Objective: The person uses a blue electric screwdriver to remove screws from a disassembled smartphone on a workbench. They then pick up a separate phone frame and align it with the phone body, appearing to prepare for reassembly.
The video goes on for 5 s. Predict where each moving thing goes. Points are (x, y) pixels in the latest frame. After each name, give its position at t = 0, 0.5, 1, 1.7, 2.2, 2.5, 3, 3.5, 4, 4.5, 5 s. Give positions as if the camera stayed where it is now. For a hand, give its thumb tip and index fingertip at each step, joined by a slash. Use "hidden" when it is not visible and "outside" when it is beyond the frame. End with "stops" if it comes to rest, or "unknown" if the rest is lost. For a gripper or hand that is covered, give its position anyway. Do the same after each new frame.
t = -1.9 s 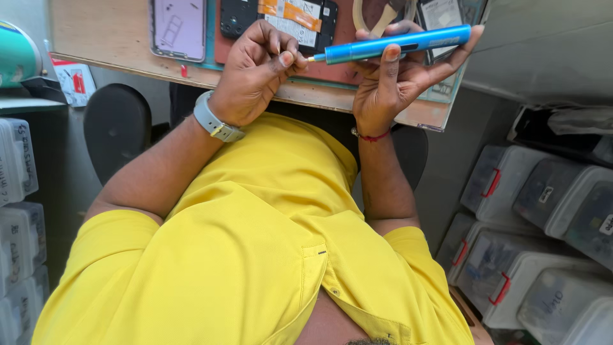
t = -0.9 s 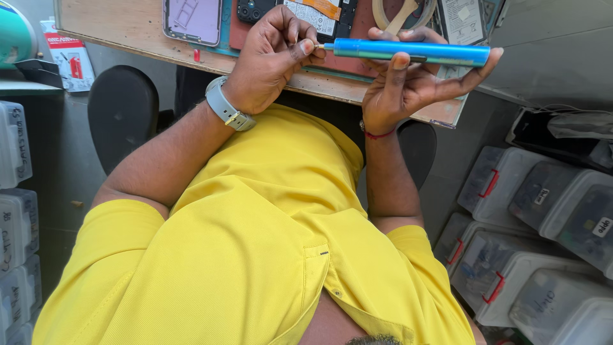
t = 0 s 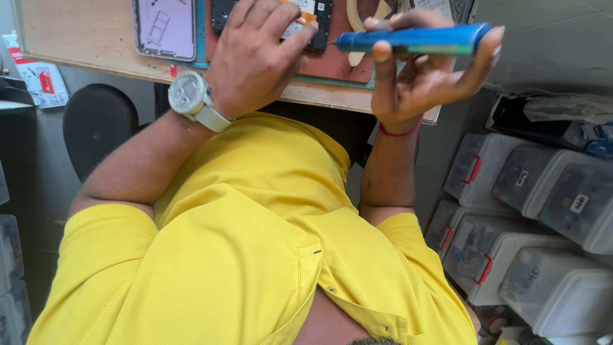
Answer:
blue electric screwdriver: (407, 41) (390, 50) (378, 50) (340, 36) (340, 27) (346, 26) (345, 27) (340, 26) (352, 42) (360, 36) (337, 46)
left hand: (294, 56)/(308, 28) (296, 55)/(306, 33) (289, 61)/(300, 36) (285, 62)/(289, 37) (284, 61)/(290, 35) (284, 63)/(291, 34) (286, 62)/(293, 34) (290, 61)/(292, 33) (294, 71)/(300, 34) outside outside
right hand: (381, 43)/(506, 43) (369, 53)/(460, 59) (355, 55)/(441, 52) (321, 45)/(390, 21) (324, 37)/(389, 11) (332, 29)/(405, 6) (330, 31)/(397, 5) (323, 34)/(386, 0) (331, 46)/(416, 25) (349, 34)/(448, 32) (327, 48)/(421, 39)

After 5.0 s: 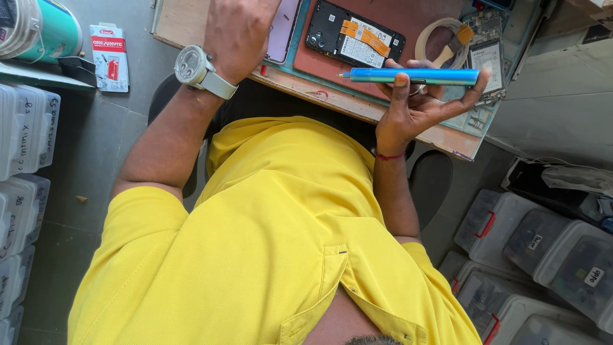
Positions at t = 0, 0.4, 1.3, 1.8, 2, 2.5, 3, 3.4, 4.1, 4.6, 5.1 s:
blue electric screwdriver: (413, 76) (433, 65) (474, 88) (472, 92) (471, 93) (468, 92) (465, 89) (496, 71) (444, 64) (451, 59) (447, 59)
left hand: (260, 13)/outside (321, 37)/(330, 33) (372, 59)/(370, 49) (371, 61)/(368, 49) (370, 62)/(369, 48) (371, 62)/(368, 49) (372, 62)/(368, 49) (374, 70)/(371, 47) (366, 104)/(372, 65) (369, 105)/(370, 66) (371, 107)/(374, 63)
right hand: (404, 76)/(485, 80) (426, 71)/(509, 72) (469, 91)/(551, 110) (465, 92)/(550, 115) (465, 93)/(550, 117) (463, 93)/(550, 115) (463, 92)/(546, 111) (478, 72)/(592, 96) (421, 63)/(503, 73) (434, 60)/(520, 68) (429, 59)/(514, 66)

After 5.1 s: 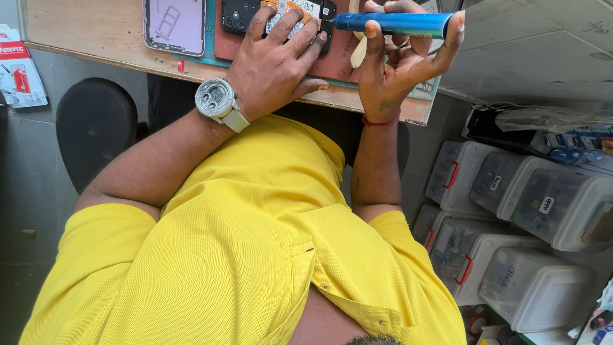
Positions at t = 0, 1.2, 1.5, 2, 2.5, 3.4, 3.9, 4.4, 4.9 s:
blue electric screwdriver: (390, 24) (371, 2) outside outside outside outside outside outside outside
left hand: (321, 85)/(315, 35) (322, 87)/(315, 38) (321, 86)/(314, 41) (320, 85)/(314, 40) (320, 85)/(313, 42) outside outside outside outside
right hand: (371, 26)/(459, 24) (347, 13)/outside (353, 7)/outside (354, 5)/outside (352, 4)/outside (343, 2)/outside outside outside outside

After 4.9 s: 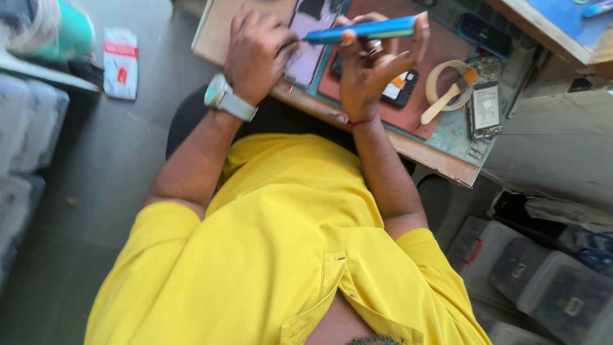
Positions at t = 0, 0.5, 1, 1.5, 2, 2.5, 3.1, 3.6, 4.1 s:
blue electric screwdriver: (362, 32) (375, 29) (367, 37) (372, 34) (376, 30) (364, 32) (370, 32) (405, 40) (462, 80)
left hand: (296, 48)/(294, 43) (310, 47)/(312, 38) (304, 52)/(302, 45) (299, 50)/(302, 42) (300, 47)/(300, 40) (301, 49)/(304, 38) (303, 50)/(305, 40) (328, 62)/(327, 54) (355, 83)/(357, 50)
right hand: (347, 38)/(417, 22) (356, 33)/(424, 13) (351, 38)/(414, 18) (355, 39)/(419, 20) (373, 33)/(440, 22) (372, 33)/(435, 23) (371, 34)/(436, 21) (401, 39)/(476, 26) (455, 78)/(532, 90)

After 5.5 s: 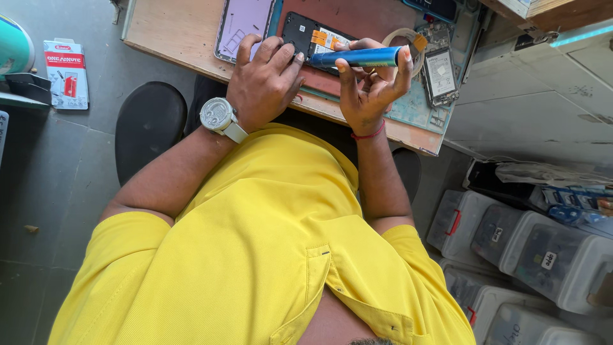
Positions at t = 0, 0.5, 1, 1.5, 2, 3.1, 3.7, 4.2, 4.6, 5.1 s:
blue electric screwdriver: (354, 58) (353, 58) (333, 34) (330, 31) (348, 24) (372, 42) (373, 55) (374, 58) (380, 61) (389, 66)
left hand: (301, 77)/(296, 57) (301, 78)/(294, 56) (298, 75)/(292, 57) (297, 74)/(291, 57) (302, 98)/(289, 60) (291, 45)/(301, 37) (300, 51)/(310, 49) (298, 45)/(304, 49) (303, 45)/(308, 48) (313, 52)/(317, 54)
right hand: (339, 64)/(400, 51) (338, 64)/(397, 50) (318, 46)/(364, 10) (319, 39)/(366, 4) (330, 33)/(402, 1) (384, 43)/(425, 30) (384, 58)/(421, 47) (384, 62)/(429, 56) (385, 66)/(439, 65) (391, 68)/(445, 66)

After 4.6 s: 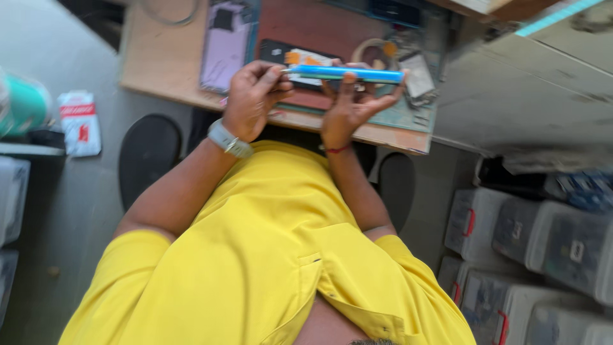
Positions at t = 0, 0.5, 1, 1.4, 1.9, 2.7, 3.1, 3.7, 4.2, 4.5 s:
blue electric screwdriver: (347, 74) (356, 77) (354, 78) (347, 64) (297, 31) (263, 32) (268, 39) (267, 39) (262, 39) (233, 47)
left hand: (275, 68)/(281, 70) (286, 73)/(290, 74) (276, 67)/(288, 85) (294, 108)/(277, 70) (299, 115)/(275, 72) (300, 117)/(273, 73) (300, 113)/(278, 72) (300, 112)/(280, 75) (288, 130)/(280, 101) (264, 133)/(259, 125)
right hand: (351, 77)/(403, 70) (357, 78)/(409, 71) (358, 82)/(410, 76) (342, 68)/(408, 62) (290, 39)/(339, 11) (269, 19)/(288, 2) (280, 22)/(288, 27) (278, 22)/(286, 24) (262, 46)/(309, 6) (234, 53)/(271, 9)

